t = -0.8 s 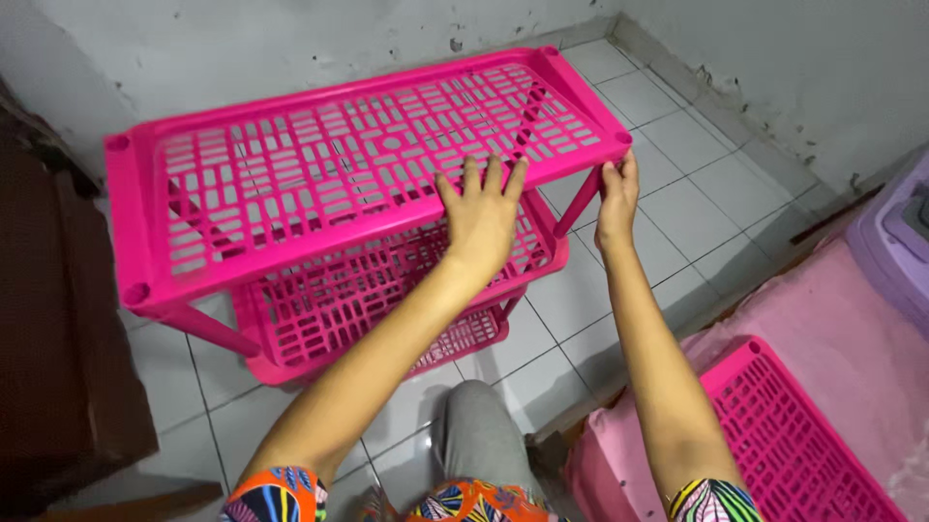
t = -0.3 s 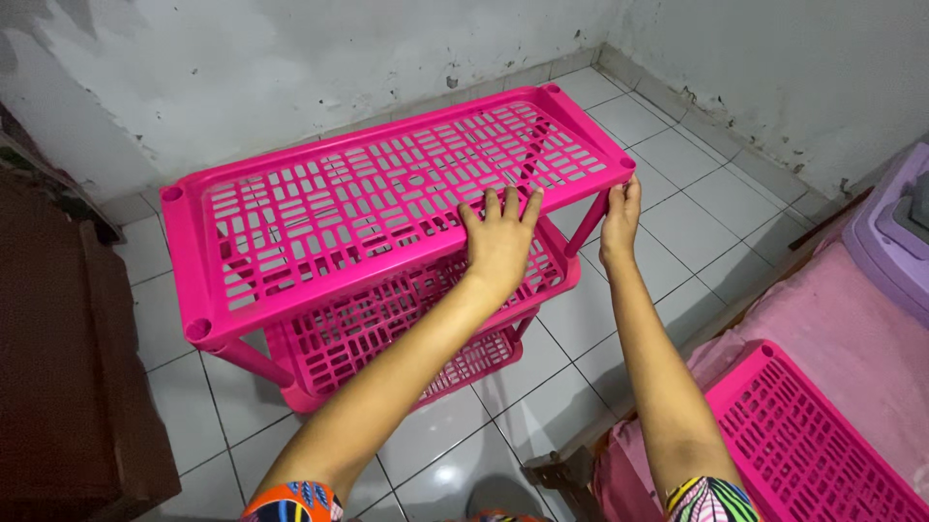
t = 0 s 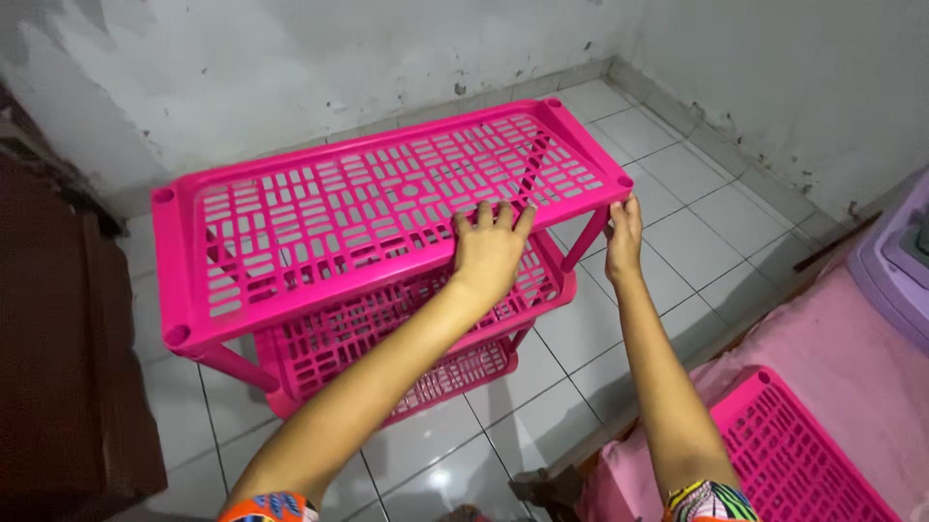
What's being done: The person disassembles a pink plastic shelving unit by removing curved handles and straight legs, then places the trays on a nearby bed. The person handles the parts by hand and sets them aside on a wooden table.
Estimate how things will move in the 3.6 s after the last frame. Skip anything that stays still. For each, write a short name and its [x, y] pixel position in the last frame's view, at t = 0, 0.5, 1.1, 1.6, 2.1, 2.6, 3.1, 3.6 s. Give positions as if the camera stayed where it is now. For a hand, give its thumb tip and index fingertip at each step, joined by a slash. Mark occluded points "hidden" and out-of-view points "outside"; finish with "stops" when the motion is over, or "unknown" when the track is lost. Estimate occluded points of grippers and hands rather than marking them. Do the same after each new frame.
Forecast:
pink perforated plastic shelf tray: [409, 190] [408, 197] [420, 191] [426, 179] [430, 173] [404, 179] [409, 188] [442, 178]
left hand: [509, 263]/[527, 204] [513, 239]/[523, 199] [527, 241]/[520, 189] [525, 233]/[524, 185] [524, 233]/[525, 180] [524, 223]/[525, 177] [499, 218]/[518, 186] [541, 241]/[561, 195]
right hand: [617, 201]/[615, 186] [611, 196]/[613, 184] [625, 167]/[626, 147] [547, 160]/[548, 132] [542, 160]/[542, 138] [546, 140]/[544, 129] [595, 132]/[575, 137] [659, 140]/[624, 139]

